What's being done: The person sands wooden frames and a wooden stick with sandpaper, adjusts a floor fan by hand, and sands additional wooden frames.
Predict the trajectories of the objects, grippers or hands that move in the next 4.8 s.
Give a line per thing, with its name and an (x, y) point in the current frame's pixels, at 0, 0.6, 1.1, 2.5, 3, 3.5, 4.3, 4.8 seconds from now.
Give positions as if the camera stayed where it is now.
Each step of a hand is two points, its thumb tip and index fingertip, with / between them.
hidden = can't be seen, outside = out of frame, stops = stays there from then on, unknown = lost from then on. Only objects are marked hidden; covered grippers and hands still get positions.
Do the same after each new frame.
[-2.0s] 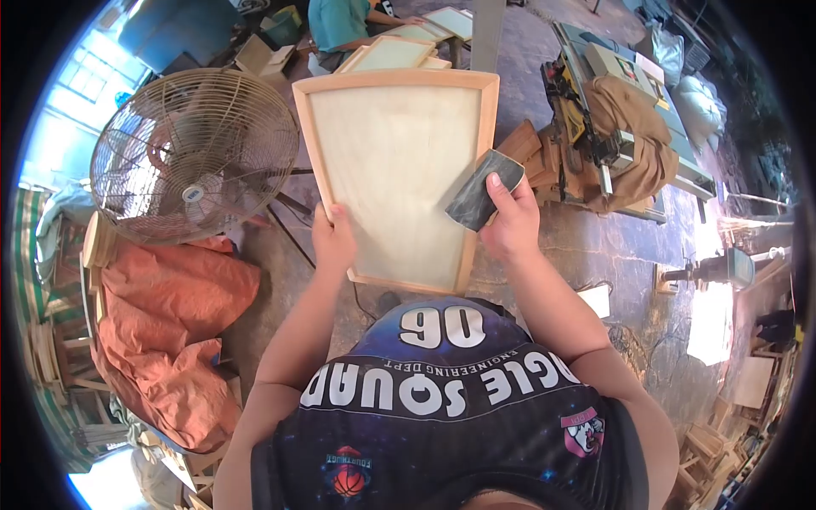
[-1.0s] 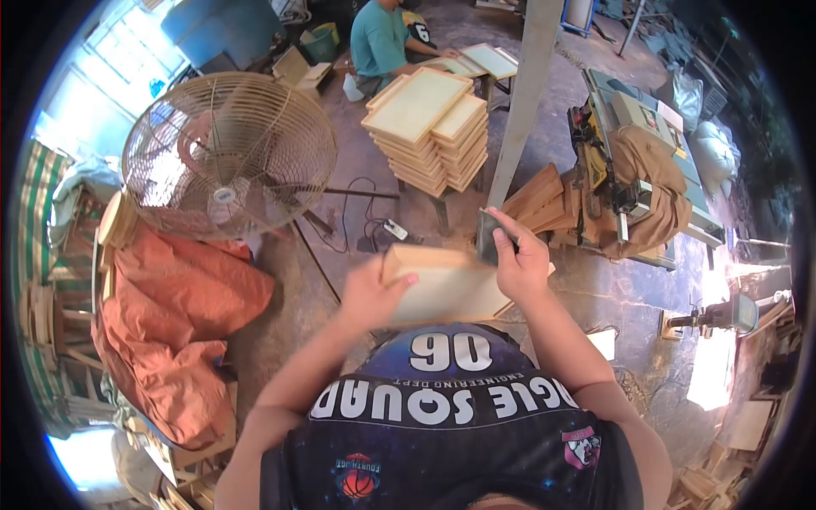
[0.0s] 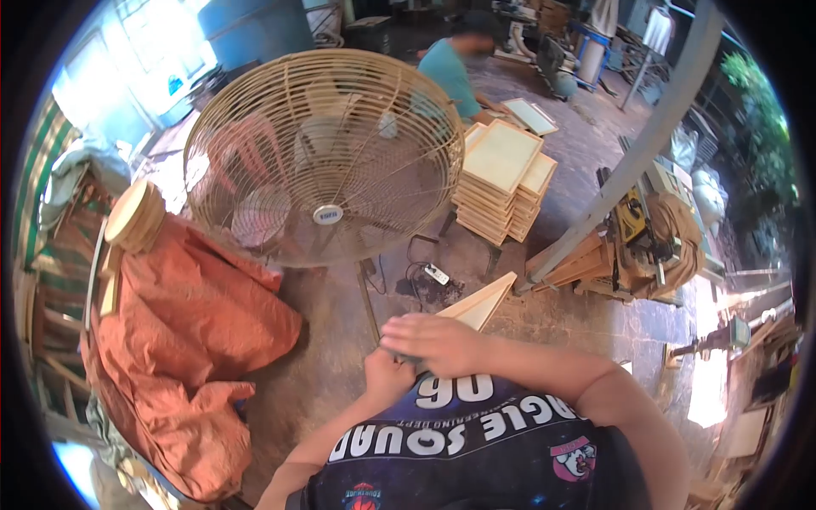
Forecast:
wooden frame with pale panel: (467, 319) (473, 316) (536, 276) (529, 154) (501, 70) (431, 183) (558, 303) (484, 301)
dark folded sandpaper: hidden hidden (553, 280) (532, 226) (533, 185) (530, 224) (501, 271) (435, 304)
left hand: (421, 349)/(405, 354) (423, 337)/(412, 334) (493, 302)/(483, 293) (544, 243)/(523, 219) (511, 197)/(452, 179) (415, 248)/(372, 249) (515, 305)/(500, 313) (439, 320)/(421, 325)
right hand: (431, 347)/(393, 333) (481, 307)/(460, 287) (558, 271)/(551, 270) (535, 211)/(521, 216) (534, 187)/(512, 186) (537, 230)/(527, 239) (506, 267)/(494, 266) (502, 253)/(487, 252)

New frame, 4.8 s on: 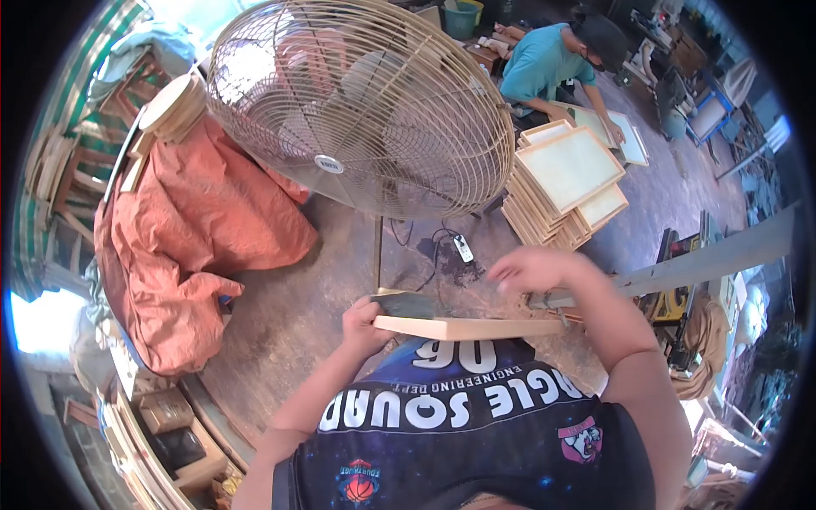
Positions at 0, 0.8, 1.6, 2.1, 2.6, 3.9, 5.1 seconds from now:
wooden frame with pale panel: (459, 326) (396, 392) (400, 353) (343, 342) (294, 317) (244, 263) (235, 286)
dark folded sandpaper: (408, 305) hidden hidden hidden (304, 303) (246, 254) hidden
large metal floor fan: (361, 112) (348, 127) (367, 129) stops
left hand: (403, 322)/(384, 319) (396, 405)/(394, 422) (389, 375)/(392, 399) (339, 356)/(329, 372) (304, 326)/(297, 318) (243, 268)/(246, 265) (251, 337)/(258, 331)
right hand: (505, 287)/(492, 275) (406, 90)/(408, 76) (413, 81)/(412, 91) (637, 59)/(605, 36) (310, 312)/(307, 282) (241, 251)/(253, 247) (245, 345)/(253, 344)

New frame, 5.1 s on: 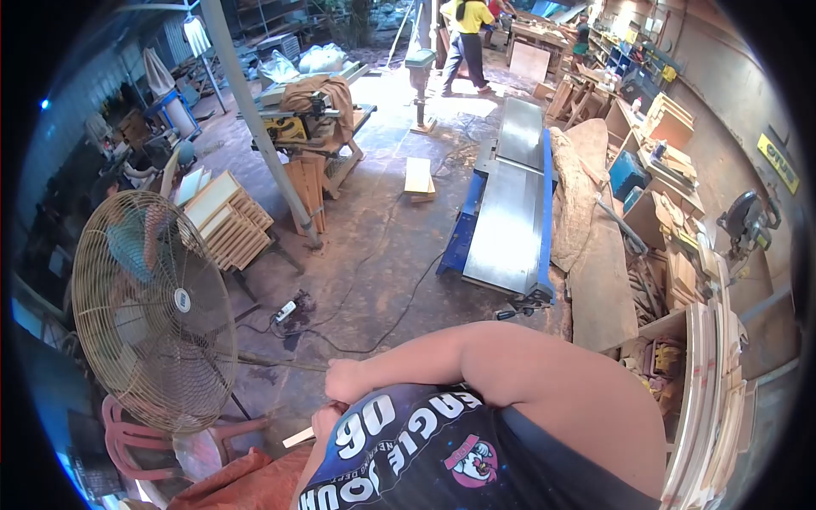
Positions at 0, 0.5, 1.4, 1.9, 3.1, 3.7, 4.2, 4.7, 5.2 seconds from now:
wooden frame with pale panel: (301, 437) (301, 453) (315, 410) (270, 423) (365, 380) (341, 409) (367, 394) (369, 383) (371, 354)
dark folded sandpaper: hidden hidden (334, 385) (299, 394) hidden hidden (377, 425) (384, 409) (379, 369)
large metal floor fan: (153, 312) (153, 312) (153, 312) (153, 312) (187, 302) (229, 300) (202, 336) (163, 358) (144, 356)
left hand: (352, 411)/(346, 407) (347, 420)/(343, 419) (331, 412)/(326, 404) (281, 426)/(282, 423) (186, 348)/(177, 334) (207, 326)/(206, 320) (204, 326)/(203, 320) (190, 388)/(190, 385) (185, 416)/(185, 414)
right hand: (349, 400)/(347, 394) (347, 400)/(345, 392) (337, 384)/(335, 373) (301, 400)/(300, 388) (377, 413)/(392, 404) (354, 447)/(365, 442) (380, 433)/(390, 427) (389, 416)/(399, 410) (381, 370)/(390, 364)

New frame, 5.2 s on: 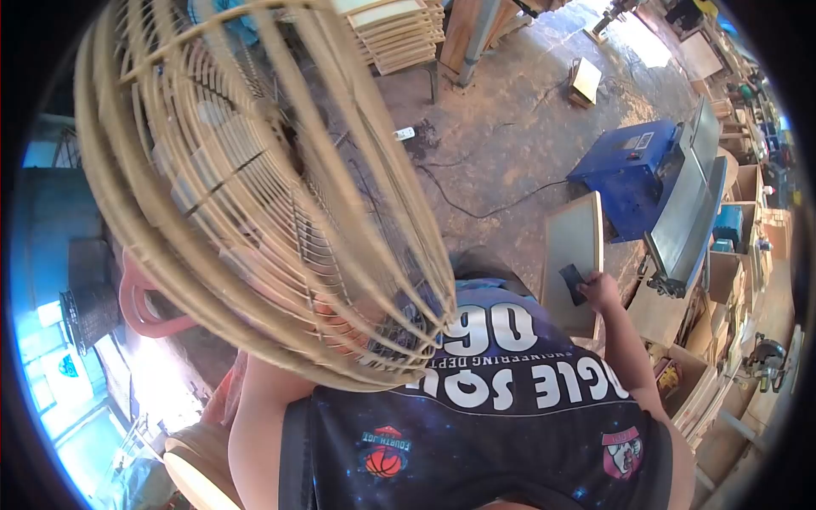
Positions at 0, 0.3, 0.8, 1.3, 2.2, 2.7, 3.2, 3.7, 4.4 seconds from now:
wooden frame with pale panel: (573, 265) (564, 243) (552, 217) (551, 171) (495, 145) (458, 128) (479, 116) (503, 121) (472, 145)
dark folded sandpaper: (574, 284) (569, 263) (559, 236) (566, 190) (500, 157) (475, 150) hidden hidden hidden
large metal floor fan: (261, 185) (248, 185) (205, 165) (185, 208) (148, 150) (162, 132) (162, 132) (143, 132) (151, 124)
left hand: (272, 265)/(268, 261) (267, 273)/(264, 268) (245, 272)/(242, 270) (246, 339)/(243, 338) (200, 231)/(197, 232) (232, 215)/(229, 217) (304, 274)/(310, 274) (115, 245)/(120, 236) (127, 229)/(136, 235)
right hand: (579, 287)/(587, 286) (577, 268)/(586, 265) (568, 242)/(575, 239) (574, 191)/(580, 186) (507, 159)/(515, 154) (489, 154)/(497, 148) (507, 140)/(513, 134) (517, 158)/(524, 156) (491, 187)/(499, 186)

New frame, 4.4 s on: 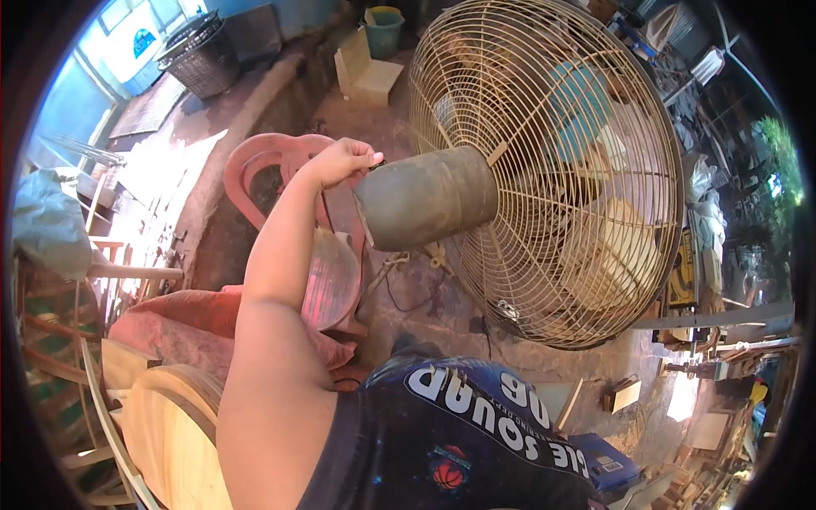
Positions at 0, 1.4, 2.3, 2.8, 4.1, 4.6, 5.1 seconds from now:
wooden frame with pale panel: (558, 405) (547, 451) (561, 424) (559, 398) (581, 424) (621, 452) (635, 445)
dark folded sandpaper: hidden hidden (553, 429) (553, 405) hidden hidden hidden
large metal floor fan: (529, 176) (521, 200) stops
left hand: (382, 159)/(374, 170) (521, 434)/(502, 426) (395, 334)/(388, 333) (367, 378)/(361, 375) (445, 357)/(436, 351) (592, 424)/(583, 413) (607, 376)/(598, 368)
right hand: (540, 436)/(542, 438) (528, 475)/(530, 475) (555, 434)/(560, 436) (555, 408)/(560, 410) (564, 450)/(570, 452) (602, 474)/(602, 473) (621, 462)/(620, 463)

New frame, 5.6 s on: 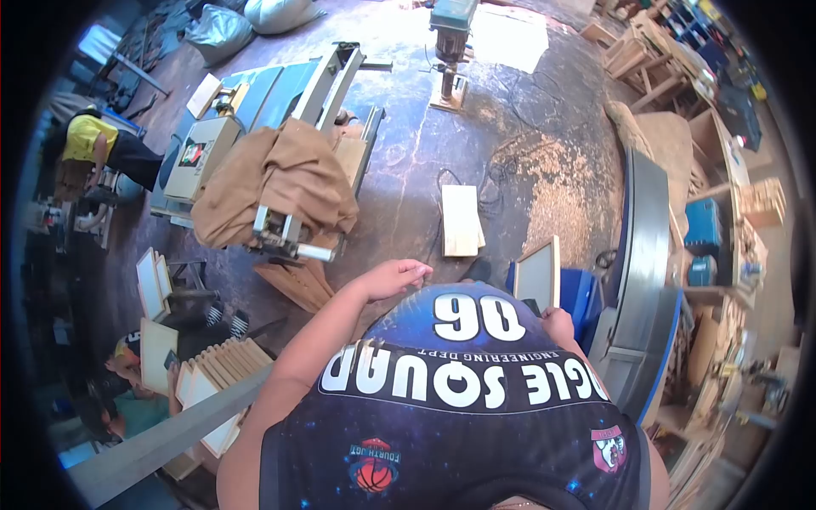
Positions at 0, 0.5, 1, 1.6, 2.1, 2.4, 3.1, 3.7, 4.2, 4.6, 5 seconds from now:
wooden frame with pale panel: (538, 280) (489, 73) outside (324, 25) (322, 17) (297, 28) (244, 41) (198, 65) (134, 126) (120, 158) (113, 178)
dark folded sandpaper: hidden (499, 91) (418, 7) (336, 25) (333, 15) (309, 24) (260, 28) hidden hidden hidden (92, 181)
left hand: (423, 274)/(429, 276) (392, 59)/(397, 61) (361, 35)/(348, 33) (340, 37)/(335, 42) (329, 37)/(334, 46) (303, 42)/(310, 50) (240, 30)/(239, 40) (164, 64)/(165, 71) (134, 101)/(132, 109) (120, 147)/(121, 151) (115, 170)/(119, 173)
right hand: (537, 323)/(544, 322) (510, 93)/(517, 91) (428, 5)/(434, 1) (342, 20)/(341, 17) (338, 10)/(335, 9) (312, 19)/(308, 20) (261, 23)/(262, 23) (210, 50)/(214, 48) (137, 108)/(136, 110) (116, 142)/(117, 143) (94, 176)/(94, 178)

